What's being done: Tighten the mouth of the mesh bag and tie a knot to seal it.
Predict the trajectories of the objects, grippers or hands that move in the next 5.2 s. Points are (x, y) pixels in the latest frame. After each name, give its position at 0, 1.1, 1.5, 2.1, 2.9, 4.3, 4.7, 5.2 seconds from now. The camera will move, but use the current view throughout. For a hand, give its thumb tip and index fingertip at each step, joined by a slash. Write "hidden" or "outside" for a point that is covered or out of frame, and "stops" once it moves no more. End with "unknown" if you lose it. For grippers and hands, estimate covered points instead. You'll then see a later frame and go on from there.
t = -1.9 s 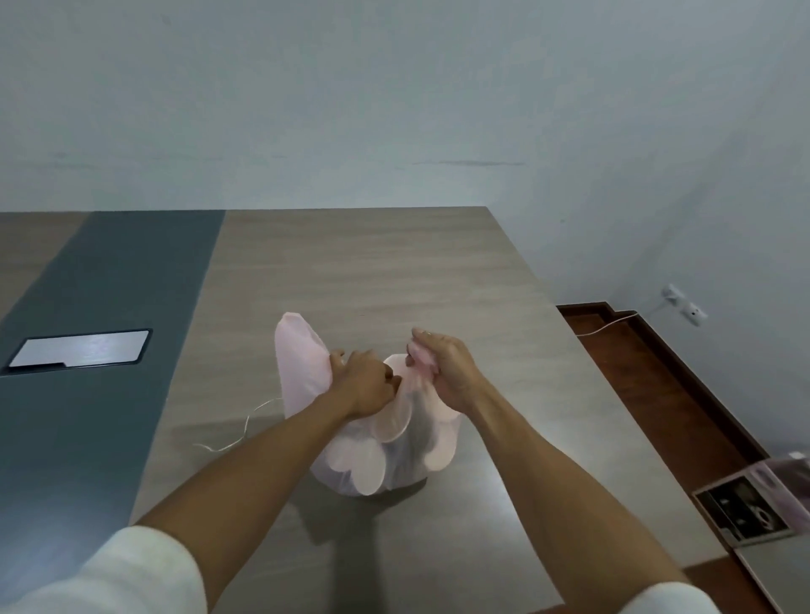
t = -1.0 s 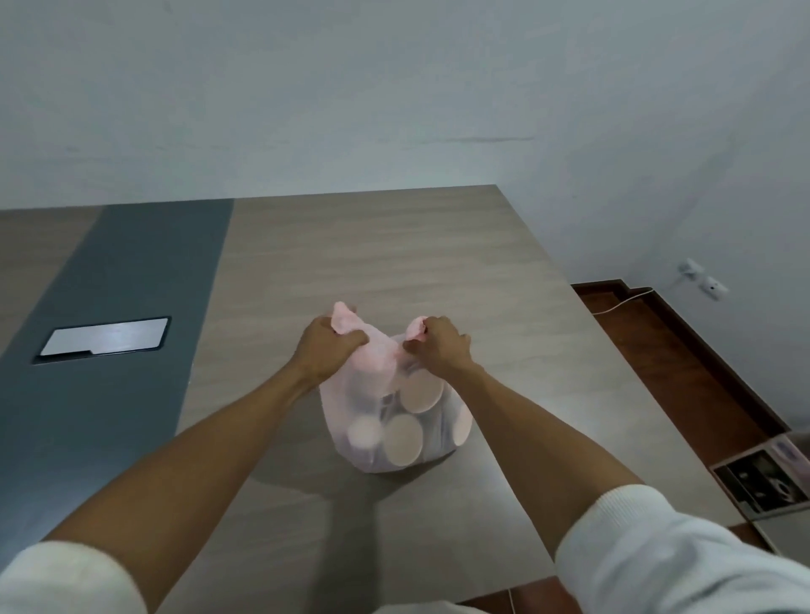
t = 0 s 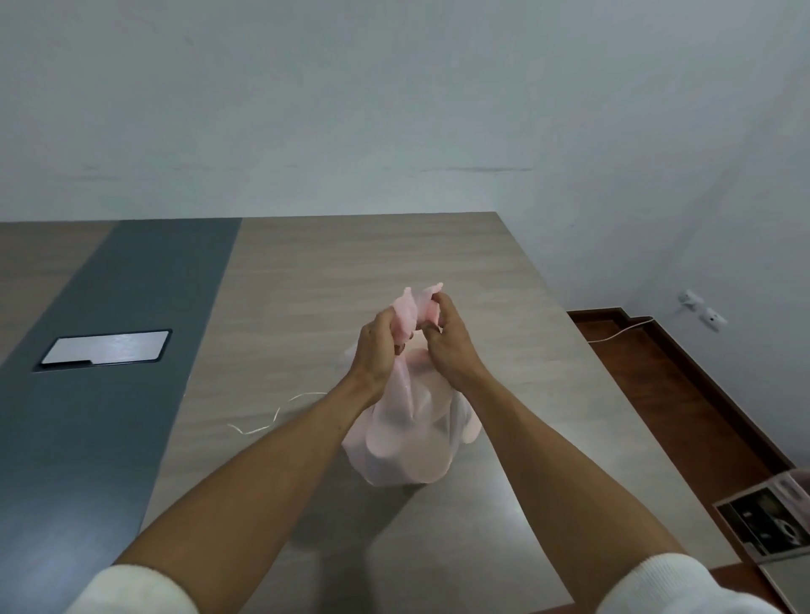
pink mesh bag of paper cups: (408, 418) (397, 423) (390, 413) (367, 421) (378, 419) (385, 429) (392, 417) (374, 429)
left hand: (396, 323)/(404, 338) (390, 317)/(404, 319) (378, 332)/(383, 351) (371, 342)/(371, 357) (354, 326)/(363, 343) (393, 373)/(376, 367) (391, 354)/(385, 354) (361, 362)/(369, 372)
right hand: (429, 325)/(420, 300) (406, 322)/(407, 327) (414, 321)/(420, 319) (388, 348)/(405, 368) (384, 340)/(383, 341) (396, 345)/(399, 355) (417, 321)/(417, 344) (369, 381)/(384, 373)

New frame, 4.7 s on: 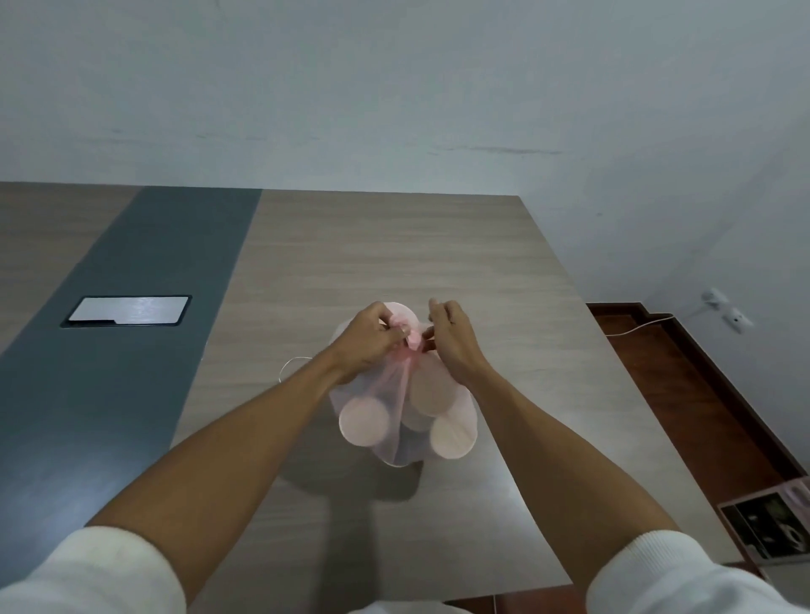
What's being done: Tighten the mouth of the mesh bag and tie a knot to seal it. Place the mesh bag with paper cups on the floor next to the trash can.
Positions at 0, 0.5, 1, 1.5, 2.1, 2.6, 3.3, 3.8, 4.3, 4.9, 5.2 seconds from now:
pink mesh bag of paper cups: (402, 392) (384, 403) (373, 394) (364, 405) (406, 405) (669, 467) outside outside outside outside outside
left hand: (405, 330)/(399, 330) (375, 336)/(382, 347) (343, 339)/(330, 347) (322, 383)/(297, 369) (369, 381)/(364, 373) (625, 424)/(602, 402) outside outside outside outside (809, 373)/(792, 371)
right hand: (434, 299)/(432, 323) (382, 355)/(398, 349) (416, 350)/(422, 352) (408, 380)/(446, 368) (462, 406)/(457, 406) (773, 513)/(733, 496) outside outside outside outside outside

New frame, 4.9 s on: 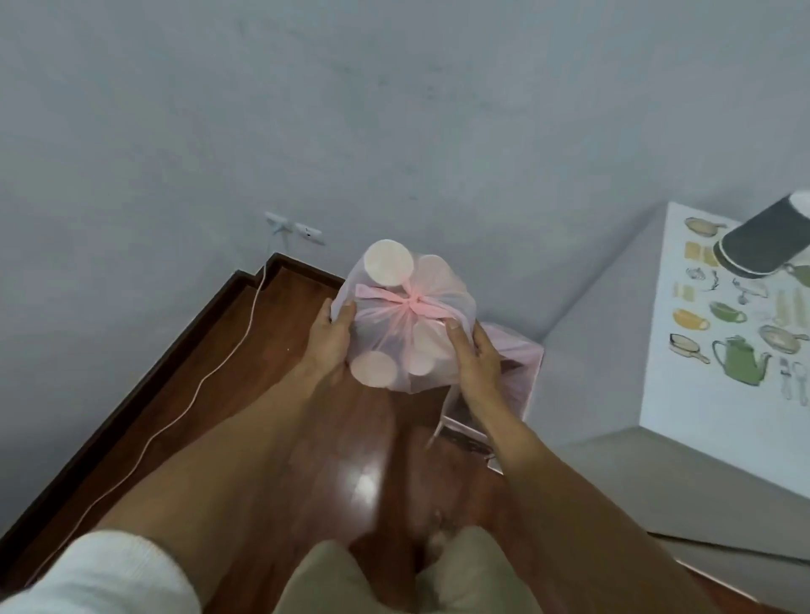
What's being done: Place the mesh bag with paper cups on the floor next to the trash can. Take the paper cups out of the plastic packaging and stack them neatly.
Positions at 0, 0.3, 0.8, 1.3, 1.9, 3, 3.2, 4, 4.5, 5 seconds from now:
pink mesh bag of paper cups: (404, 318) (397, 336) (403, 364) (408, 376) (411, 368) (431, 385) (431, 385) hidden hidden hidden
left hand: (353, 299)/(343, 298) (358, 321)/(349, 323) (375, 352)/(370, 352) (383, 366)/(378, 365) (387, 365)/(384, 358) (576, 310)/(554, 283) (707, 318)/(669, 284) outside outside outside
right hand: (448, 322)/(453, 315) (425, 345)/(432, 339) (422, 372)/(430, 368) (424, 382)/(435, 379) (420, 378)/(430, 368) (668, 355)/(669, 331) outside outside outside outside

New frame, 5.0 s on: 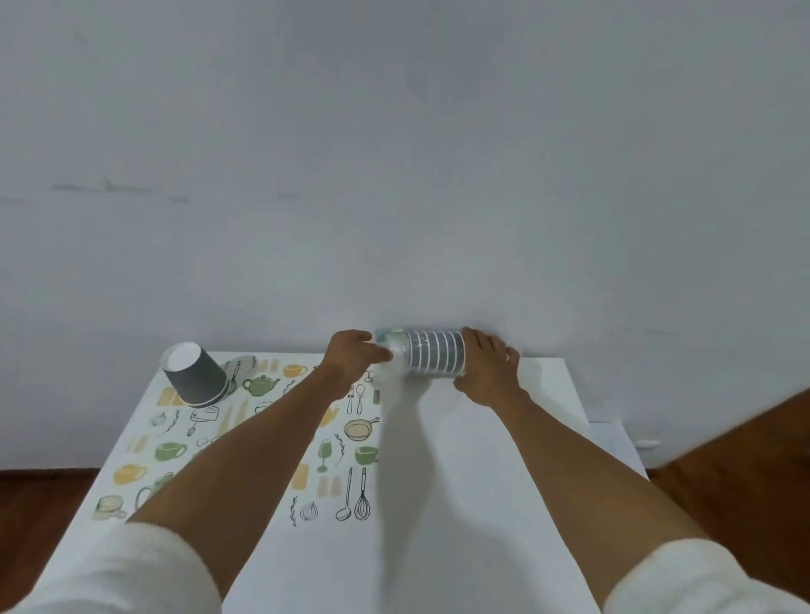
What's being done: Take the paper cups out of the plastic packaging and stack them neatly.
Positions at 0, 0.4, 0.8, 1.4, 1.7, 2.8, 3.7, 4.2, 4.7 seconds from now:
stack of gray paper cups: (421, 351) (420, 357) (415, 358) (396, 373) (373, 383) (356, 394) (79, 374) outside outside
stack of gray paper cups: (458, 352) (457, 357) (455, 362) (448, 376) (437, 380) (407, 386) (328, 347) (267, 375) (267, 393)
clear plastic cup packaging: (433, 351) (427, 356) (423, 358) (425, 373) (423, 381) (398, 386) (330, 339) (280, 370) (281, 388)
left hand: (390, 359)/(374, 342) (381, 354)/(383, 346) (370, 365)/(364, 326) (378, 412)/(368, 339) (363, 409)/(360, 359) (369, 411)/(365, 366) (245, 350)/(238, 303) (167, 354)/(155, 311) (180, 388)/(176, 346)
right hand: (459, 381)/(466, 331) (478, 376)/(463, 333) (489, 377)/(462, 333) (492, 377)/(484, 363) (487, 377)/(474, 347) (410, 407)/(406, 372) (329, 380)/(346, 333) (270, 404)/(289, 365) (266, 418)/(286, 381)

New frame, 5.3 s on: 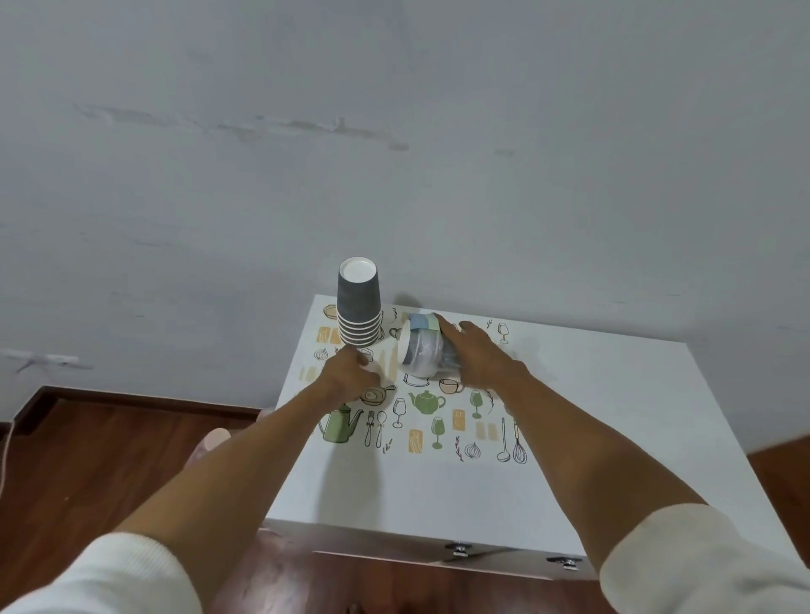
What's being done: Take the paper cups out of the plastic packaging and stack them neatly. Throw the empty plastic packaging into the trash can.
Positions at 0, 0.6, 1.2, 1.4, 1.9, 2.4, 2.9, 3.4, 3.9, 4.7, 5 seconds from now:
stack of gray paper cups: (430, 348) (430, 368) (437, 303) (419, 251) (357, 249) (359, 266) stops
clear plastic cup packaging: (429, 347) (462, 366) (485, 331) (479, 326) (462, 331) (456, 322) (464, 332) (452, 345) (431, 385) (326, 444) (226, 441)
left hand: (376, 382)/(364, 369) (419, 398)/(414, 336) (442, 330)/(422, 316) (442, 295)/(404, 256) (379, 286)/(343, 247) (370, 314)/(329, 309) (440, 325)/(437, 324) (405, 334)/(416, 322) (411, 374)/(403, 355) (288, 442)/(284, 443) (180, 446)/(191, 450)
right hand: (465, 375)/(437, 316) (503, 361)/(484, 354) (516, 343)/(525, 340) (493, 339)/(513, 338) (472, 339)/(501, 339) (474, 337)/(492, 332) (458, 321)/(458, 314) (477, 329)/(476, 323) (452, 359)/(456, 358) (354, 447)/(367, 438) (272, 437)/(278, 419)

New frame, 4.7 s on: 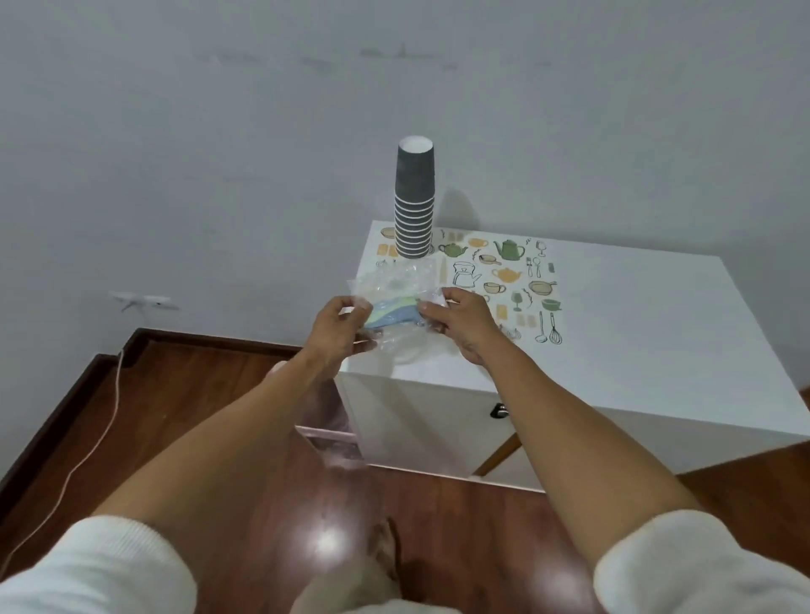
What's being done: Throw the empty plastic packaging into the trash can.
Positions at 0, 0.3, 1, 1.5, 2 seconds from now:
clear plastic cup packaging: (397, 308) (321, 306) (268, 349) (317, 401) (284, 384)
left hand: (369, 305)/(364, 309) (290, 306)/(295, 314) (250, 368)/(250, 364) (305, 416)/(311, 409) (262, 389)/(269, 382)
right hand: (420, 310)/(430, 304) (355, 304)/(358, 294) (295, 341)/(301, 335) (331, 391)/(342, 383) (300, 377)/(298, 379)

